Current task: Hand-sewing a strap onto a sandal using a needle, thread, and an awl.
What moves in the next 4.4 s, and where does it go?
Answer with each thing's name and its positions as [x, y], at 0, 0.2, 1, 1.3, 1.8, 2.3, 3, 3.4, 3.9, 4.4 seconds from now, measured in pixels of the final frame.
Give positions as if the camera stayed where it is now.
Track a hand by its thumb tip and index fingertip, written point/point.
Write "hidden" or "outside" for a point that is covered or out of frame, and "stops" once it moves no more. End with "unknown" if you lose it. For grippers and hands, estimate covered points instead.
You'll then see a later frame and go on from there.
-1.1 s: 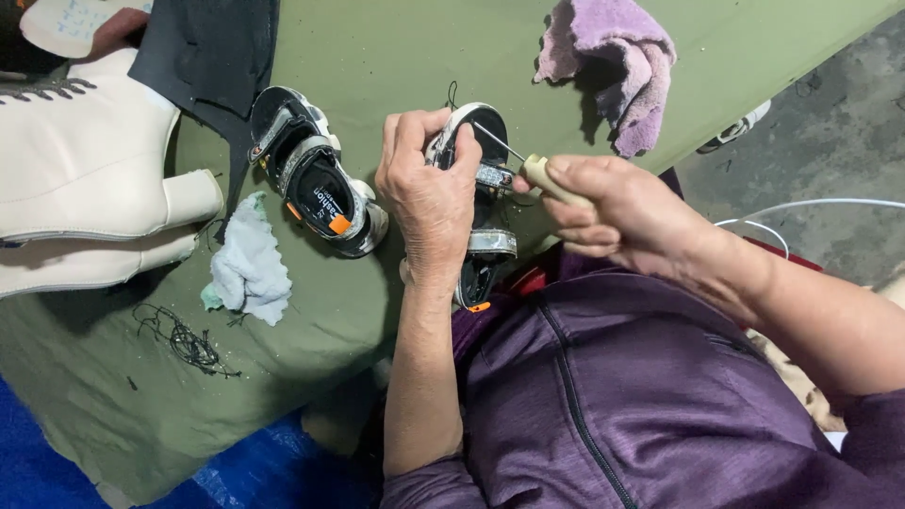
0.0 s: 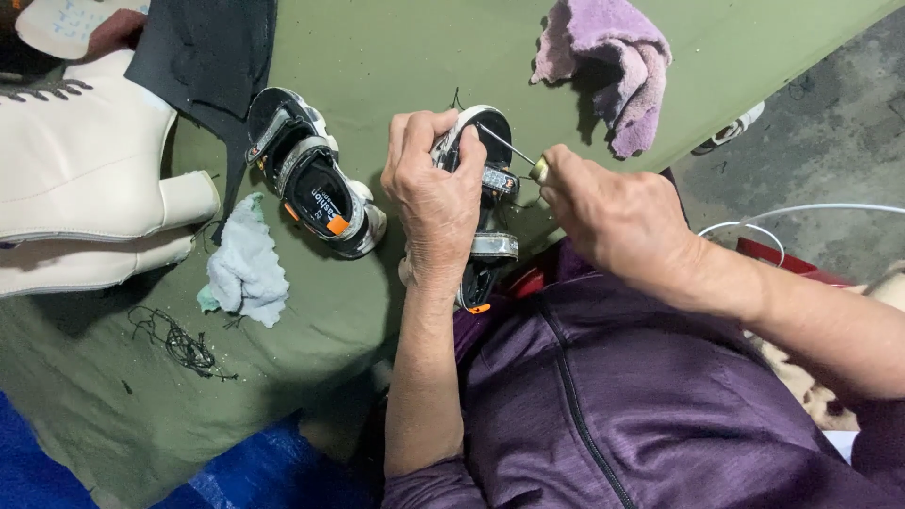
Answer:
black child's sandal with silver straps: [482, 208] [468, 209] [460, 217] [463, 232] [487, 241] [502, 246] [491, 296] [504, 304] [503, 312] [516, 311]
awl with wooden handle: [543, 170] [555, 181] [554, 89] [505, 113] [498, 122] stops
left hand: [464, 131]/[455, 121] [435, 135]/[425, 126] [422, 143]/[422, 125] [431, 167]/[410, 158] [536, 233]/[503, 278] [487, 209]/[473, 186] [461, 206]/[473, 199] [483, 211]/[491, 208] [494, 219]/[496, 212] [506, 220]/[511, 226]
right hand: [552, 192]/[549, 173] [565, 189]/[547, 215] [556, 105]/[554, 71] [515, 148]/[513, 118] [551, 220]/[548, 213] [546, 195]/[542, 194] [522, 176]/[525, 180] [531, 163]/[534, 164] [529, 166]/[535, 167] [539, 168]/[539, 169]

